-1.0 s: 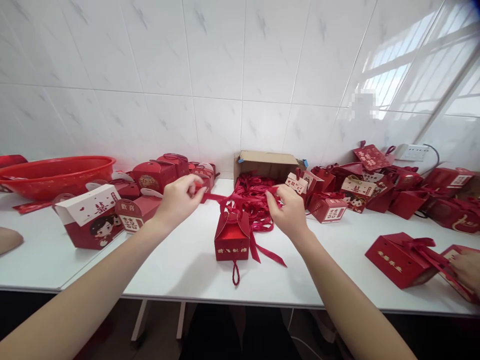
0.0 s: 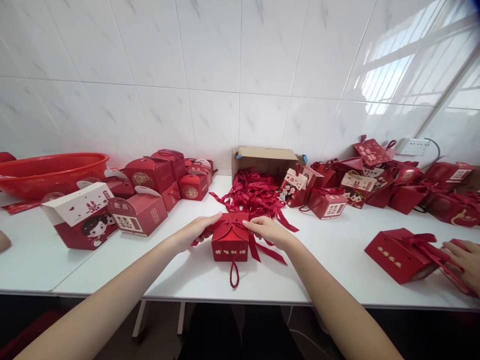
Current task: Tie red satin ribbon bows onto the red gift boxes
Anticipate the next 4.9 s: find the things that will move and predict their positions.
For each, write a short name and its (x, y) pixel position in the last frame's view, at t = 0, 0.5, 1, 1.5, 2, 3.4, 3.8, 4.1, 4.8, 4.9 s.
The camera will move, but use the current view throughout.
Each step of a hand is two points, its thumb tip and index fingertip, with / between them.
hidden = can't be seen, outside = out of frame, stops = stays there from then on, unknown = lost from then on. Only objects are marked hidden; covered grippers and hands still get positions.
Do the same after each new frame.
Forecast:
red gift box with gold lettering and cord loop: (230, 240) (234, 244) (234, 245) (235, 245) (242, 246) (241, 249) (239, 248) (240, 250) (245, 256) (246, 256)
red satin ribbon: (232, 222) (236, 226) (244, 216) (237, 211) (241, 216) (238, 215) (238, 221) (242, 217) (247, 226) (248, 226)
left hand: (225, 215)/(216, 229) (223, 223)/(207, 229) (238, 212)/(232, 203) (233, 215)/(225, 206) (233, 218)/(220, 235) (243, 219)/(241, 222) (242, 221)/(240, 223) (241, 209)/(239, 201) (244, 228)/(244, 232) (244, 229)/(246, 232)
right hand: (243, 222)/(254, 232) (253, 220)/(261, 231) (252, 212)/(251, 215) (239, 215)/(238, 220) (245, 217)/(243, 221) (246, 217)/(244, 219) (243, 226)/(240, 227) (244, 222)/(243, 229) (245, 223)/(252, 236) (245, 224)/(250, 235)

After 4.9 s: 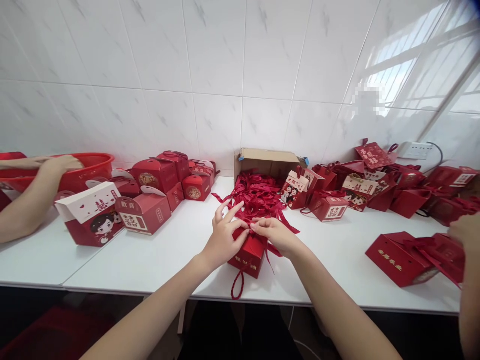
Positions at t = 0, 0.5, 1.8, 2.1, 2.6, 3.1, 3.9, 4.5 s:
red satin ribbon: (250, 227) (249, 227) (253, 234) (247, 233) (245, 232) (246, 235) stops
left hand: (246, 230)/(248, 233) (245, 230)/(245, 230) (246, 233)/(244, 236) (242, 231)/(240, 234) (240, 227)/(243, 227) (243, 235)/(240, 236) (246, 234)/(240, 237) (243, 229)/(233, 235)
right hand: (247, 225)/(252, 236) (249, 223)/(246, 230) (264, 238)/(252, 222) (256, 232)/(248, 232) (261, 234)/(243, 240) (263, 236)/(242, 246) (261, 238)/(240, 248) (259, 238)/(238, 247)

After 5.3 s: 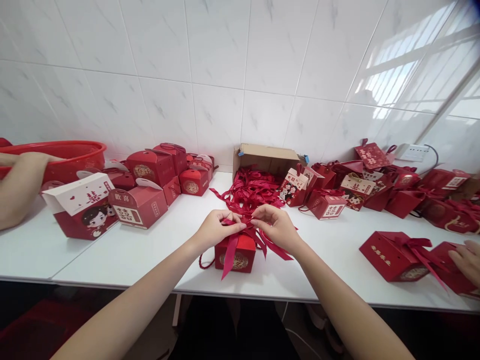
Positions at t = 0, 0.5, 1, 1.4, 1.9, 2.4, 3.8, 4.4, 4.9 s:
red gift box with gold lettering and cord loop: (235, 253) (236, 252) (237, 250) (237, 250) (236, 254) (259, 242) (376, 211) stops
red satin ribbon: (247, 227) (247, 226) (246, 223) (248, 223) (249, 227) (257, 223) (387, 200) stops
white and red cartoon couple box: (81, 207) (81, 207) (81, 207) (81, 207) (81, 207) (81, 207) hidden hidden (197, 241)
left hand: (247, 225)/(233, 231) (247, 228)/(235, 232) (243, 217)/(232, 229) (246, 225)/(237, 233) (247, 230)/(233, 235) (239, 220)/(233, 206) unknown
right hand: (252, 222)/(252, 219) (254, 221)/(262, 219) (254, 216)/(259, 217) (254, 215)/(264, 219) (257, 218)/(269, 222) (267, 253)/(280, 212) (291, 267)/(289, 246) (302, 262)/(300, 264) (312, 253)/(311, 243)

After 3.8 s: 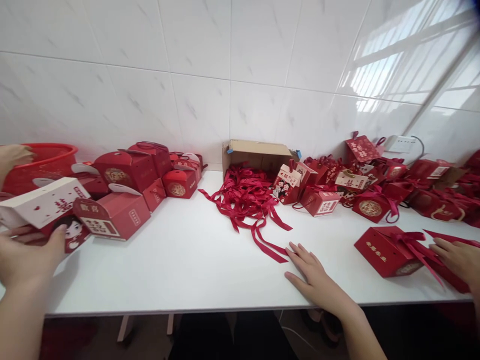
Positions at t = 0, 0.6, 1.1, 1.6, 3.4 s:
pile of red satin ribbons: (246, 195) (246, 195) (246, 195) (235, 189) (242, 207)
right hand: (287, 272)/(284, 249) (298, 266)/(297, 268) (308, 256)/(307, 243) (230, 213)/(242, 184) (237, 190)/(242, 179)

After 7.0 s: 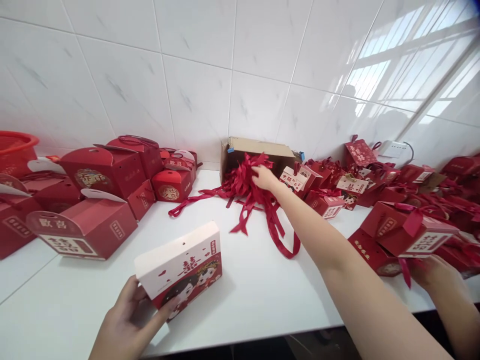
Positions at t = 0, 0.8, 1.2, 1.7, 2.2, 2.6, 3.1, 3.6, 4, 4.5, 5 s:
white and red cartoon couple box: (181, 270) (180, 269) (183, 268) (184, 274) (183, 273) (182, 272) (181, 269) (216, 263) (222, 211) (208, 163) (208, 163)
pile of red satin ribbons: (251, 184) (240, 185) (246, 188) (246, 188) (246, 187) (251, 186) stops
flat dark red strip: hidden hidden hidden hidden hidden (233, 245) (236, 244) (247, 248) (258, 252) (270, 257) (270, 257)
right hand: (249, 180)/(249, 175) (252, 192)/(246, 181) (210, 218)/(205, 218) (178, 212)/(174, 212) (237, 208)/(232, 199) (244, 267)/(234, 260) (254, 265)/(239, 250) (243, 295)/(234, 255) (229, 239)/(237, 222) (214, 210)/(217, 193) (244, 219)/(242, 219)

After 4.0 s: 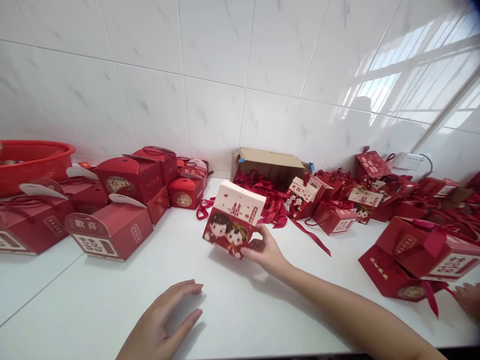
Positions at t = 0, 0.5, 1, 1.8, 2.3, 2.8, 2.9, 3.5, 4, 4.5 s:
white and red cartoon couple box: (233, 219) (220, 171) stops
flat dark red strip: (268, 263) (281, 269) stops
red gift box with rounded flaps and cream label: (109, 230) (109, 230) (116, 229) (243, 238) (243, 234) (247, 234) stops
red satin ribbon: hidden hidden hidden (269, 231) (309, 185) (357, 234) (316, 239) (305, 245) (307, 245) (298, 257)
left hand: (195, 311)/(200, 291) (196, 308)/(200, 292) (114, 225)/(53, 217) (233, 245)/(238, 207) (235, 243)/(233, 205) (236, 220)/(241, 215) (234, 223)/(241, 215) (231, 224)/(232, 210) stops
right hand: (241, 247)/(248, 230) (225, 218)/(228, 200) (255, 228)/(252, 228) (264, 230)/(256, 227) (332, 166)/(331, 167) (324, 199)/(324, 198) (301, 208)/(301, 209) (273, 219)/(274, 218) (272, 221)/(268, 216) (266, 228)/(255, 221)

